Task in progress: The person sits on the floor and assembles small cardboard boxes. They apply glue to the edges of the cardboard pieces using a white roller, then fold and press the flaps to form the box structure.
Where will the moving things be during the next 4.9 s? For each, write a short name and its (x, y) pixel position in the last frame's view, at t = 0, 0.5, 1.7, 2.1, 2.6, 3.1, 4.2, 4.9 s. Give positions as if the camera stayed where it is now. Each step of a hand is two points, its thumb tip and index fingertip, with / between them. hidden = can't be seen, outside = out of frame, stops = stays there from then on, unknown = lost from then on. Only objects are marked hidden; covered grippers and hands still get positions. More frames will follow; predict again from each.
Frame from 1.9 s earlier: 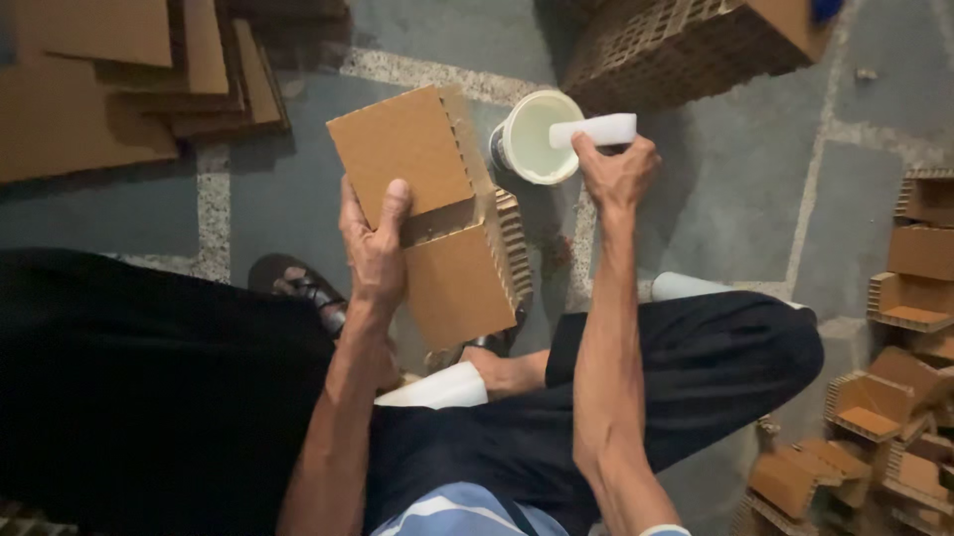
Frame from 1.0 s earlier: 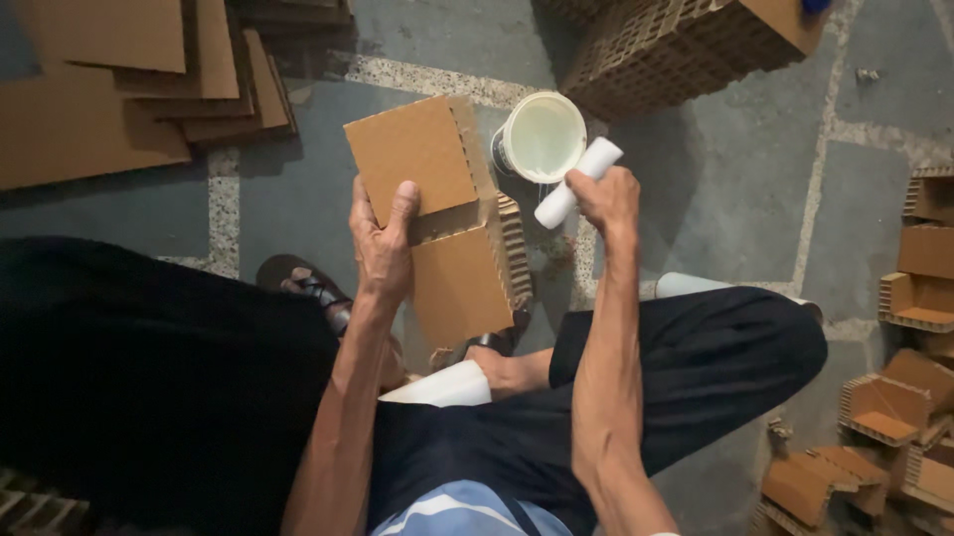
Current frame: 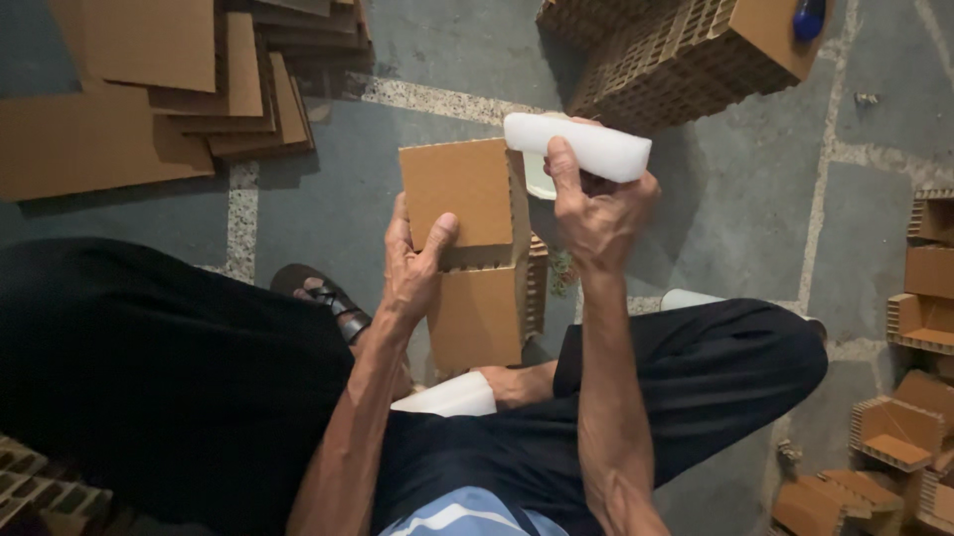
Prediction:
white foam glue applicator: (578, 146) (578, 260) (605, 164) (592, 314) (630, 269) (574, 149) (553, 218) (518, 200)
three-panel honeycomb cardboard piece: (471, 253) (469, 250) (478, 255) (465, 236) (414, 191) (392, 183) (443, 168) (432, 176)
left hand: (450, 217)/(441, 190) (445, 216)/(440, 188) (455, 218)/(451, 180) (430, 201)/(432, 170) (331, 186)/(371, 163) (307, 214)/(327, 188) (410, 210)/(427, 186) (410, 219)/(421, 198)
right hand: (556, 143)/(568, 124) (564, 264)/(573, 252) (585, 173)/(595, 157) (578, 319)/(583, 304) (612, 271)/(620, 257) (560, 151)/(579, 154) (530, 219)/(557, 195) (500, 211)/(508, 194)

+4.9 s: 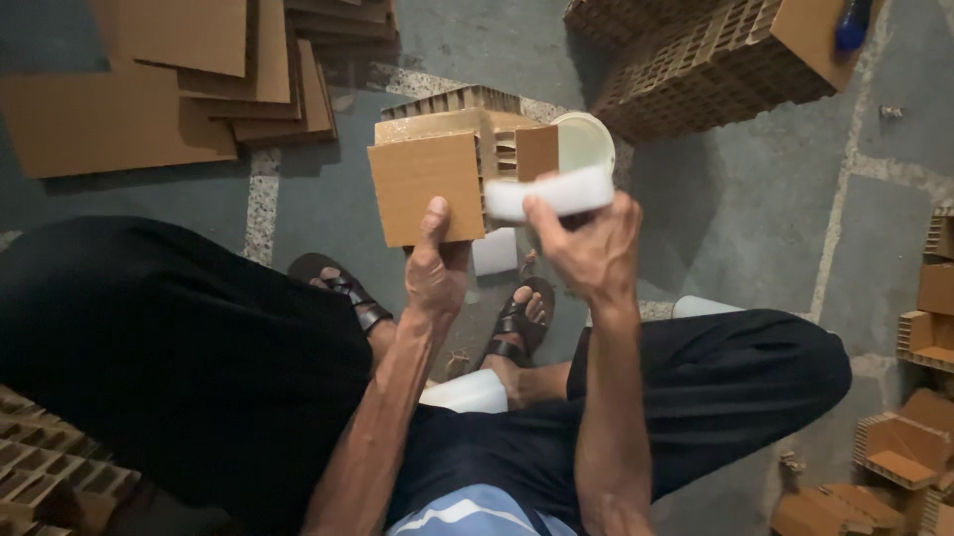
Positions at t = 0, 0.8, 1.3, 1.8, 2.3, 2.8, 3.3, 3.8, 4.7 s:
white foam glue applicator: (549, 194) (578, 220) (559, 237) (624, 168) (623, 155) (569, 207) (457, 216) (447, 189) (453, 215)
three-panel honeycomb cardboard piece: (459, 164) (459, 165) (444, 154) (434, 160) (435, 171) (435, 174) (421, 169) stops
left hand: (435, 206)/(444, 186) (432, 204)/(446, 178) (424, 180)/(436, 160) (405, 210)/(389, 211) (398, 228)/(376, 236) (406, 228)/(385, 240) (400, 212)/(370, 234) (405, 218)/(381, 231) (409, 220)/(384, 234)
right hand: (530, 203)/(538, 186) (553, 222)/(570, 208) (546, 229)/(547, 216) (609, 162)/(623, 164) (610, 151)/(617, 156) (562, 205)/(577, 209) (441, 215)/(455, 202) (434, 184)/(445, 175) (441, 221)/(452, 213)

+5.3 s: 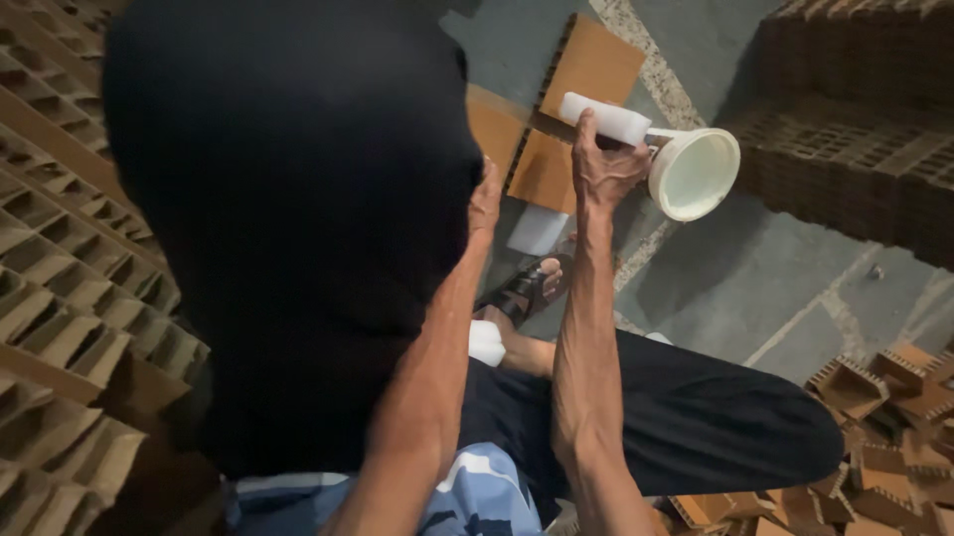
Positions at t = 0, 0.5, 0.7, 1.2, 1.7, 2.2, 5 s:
white foam glue applicator: (605, 118) (604, 88) (619, 54) outside (604, 32) (654, 114) (597, 66)
three-panel honeycomb cardboard piece: (549, 122) (568, 101) (569, 107) (566, 107) (556, 101) (558, 103) hidden
left hand: (488, 166)/(469, 155) (486, 179)/(470, 163) (485, 181)/(470, 164) (483, 180)/(470, 160) (480, 186)/(468, 162) (484, 157)/(463, 127) unknown
right hand: (590, 108)/(604, 105) (586, 78)/(603, 79) (604, 43)/(622, 55) outside (589, 42)/(608, 45) (641, 103)/(645, 104) (588, 57)/(604, 44)

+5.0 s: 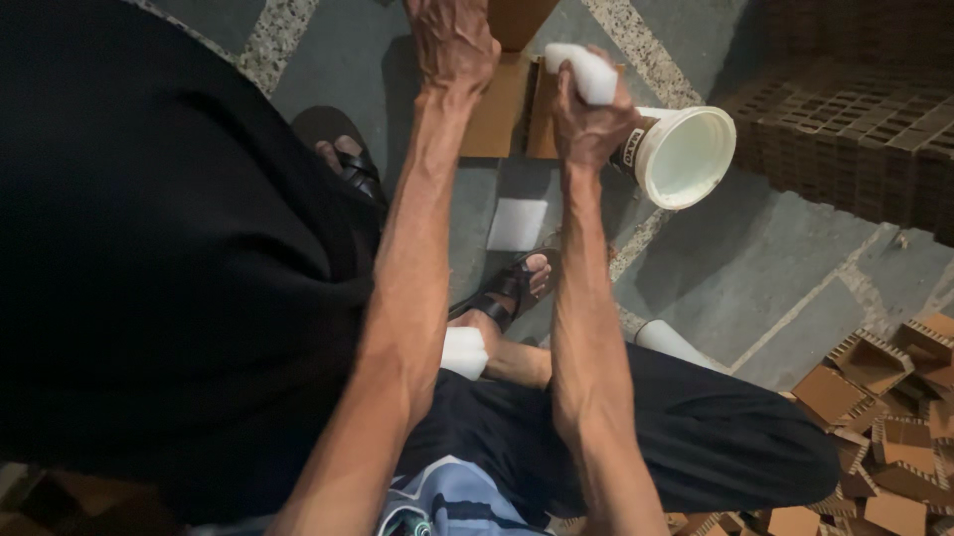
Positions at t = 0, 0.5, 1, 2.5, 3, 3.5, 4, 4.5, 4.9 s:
white foam glue applicator: (581, 70) (561, 117) (582, 179) (685, 224) (694, 219) (733, 215) (752, 200) (717, 236) (743, 244)
three-panel honeycomb cardboard piece: hidden hidden (533, 75) (706, 32) stops
three-panel honeycomb cardboard piece: hidden hidden hidden hidden outside outside outside (663, 76) (664, 76)
right hand: (571, 61)/(589, 45) (541, 120)/(558, 111) (567, 172)/(576, 168) (683, 217)/(685, 204) (689, 214)/(692, 203) (722, 201)/(728, 201) (744, 189)/(746, 194) (732, 230)/(714, 224) (719, 223)/(779, 232)

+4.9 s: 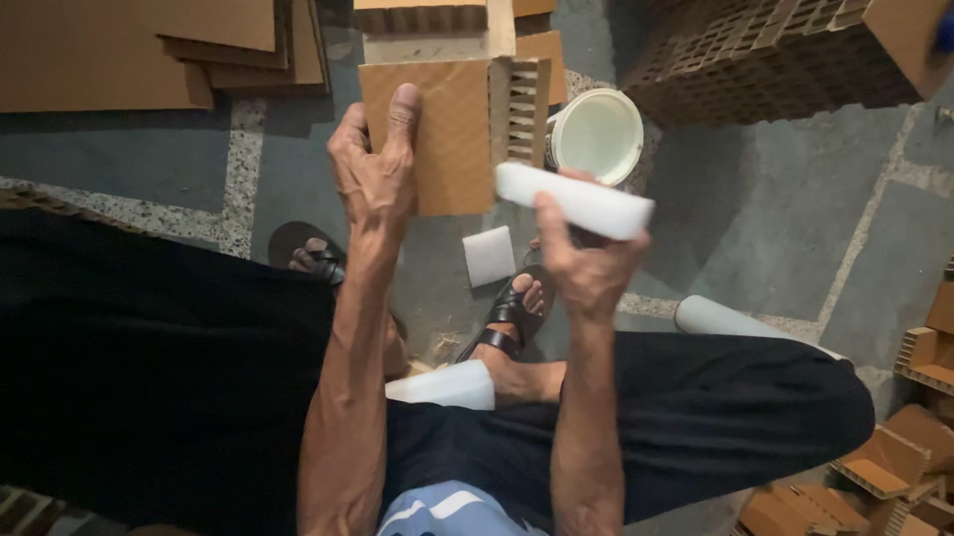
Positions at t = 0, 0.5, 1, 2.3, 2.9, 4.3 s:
white foam glue applicator: (574, 201) (600, 116) (626, 126) (582, 252) (602, 254) (696, 148)
three-panel honeycomb cardboard piece: (455, 104) (463, 112) (481, 112) (483, 111) (470, 93) (405, 121)
left hand: (411, 94)/(406, 133) (420, 109)/(430, 129) (432, 117)/(447, 135) (436, 109)/(452, 123) (418, 97)/(443, 108) (353, 71)/(334, 29)
right hand: (543, 193)/(599, 176) (569, 129)/(585, 114) (599, 130)/(605, 117) (559, 244)/(568, 223) (582, 246)/(590, 226) (682, 133)/(712, 116)

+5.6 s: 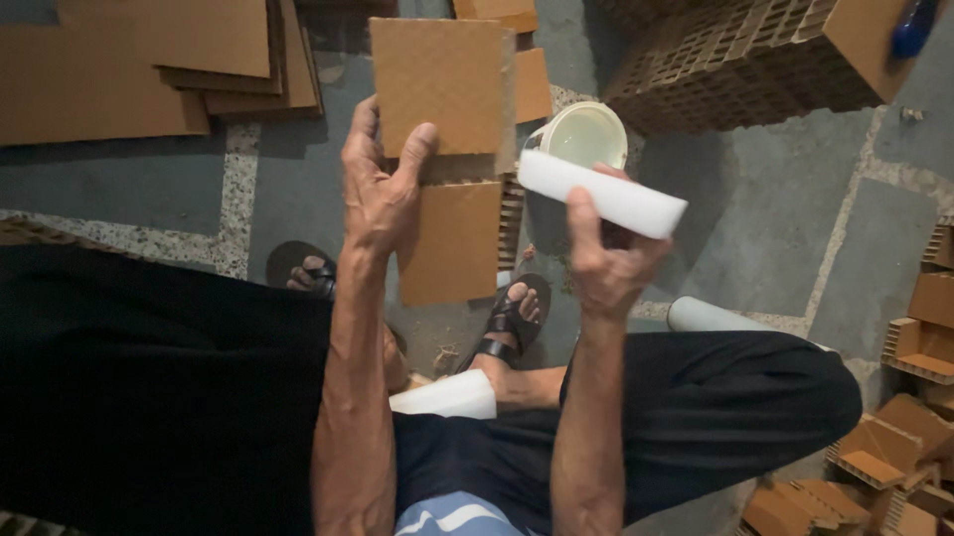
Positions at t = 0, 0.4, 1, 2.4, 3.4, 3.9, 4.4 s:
white foam glue applicator: (601, 194) (599, 107) (614, 115) (620, 154) (648, 108) (570, 283) (649, 249)
three-panel honeycomb cardboard piece: (449, 161) (460, 178) (471, 183) (471, 183) (477, 185) (451, 167) (396, 125)
left hand: (430, 127)/(410, 91) (445, 148)/(421, 97) (457, 147)/(441, 99) (447, 147)/(442, 103) (458, 154)/(450, 108) (413, 133)/(413, 99) (293, 132)/(343, 92)
right hand: (581, 187)/(596, 169) (569, 92)/(622, 76) (586, 120)/(633, 102) (594, 163)/(597, 159) (617, 109)/(632, 90) (552, 286)/(566, 264) (632, 252)/(642, 235)

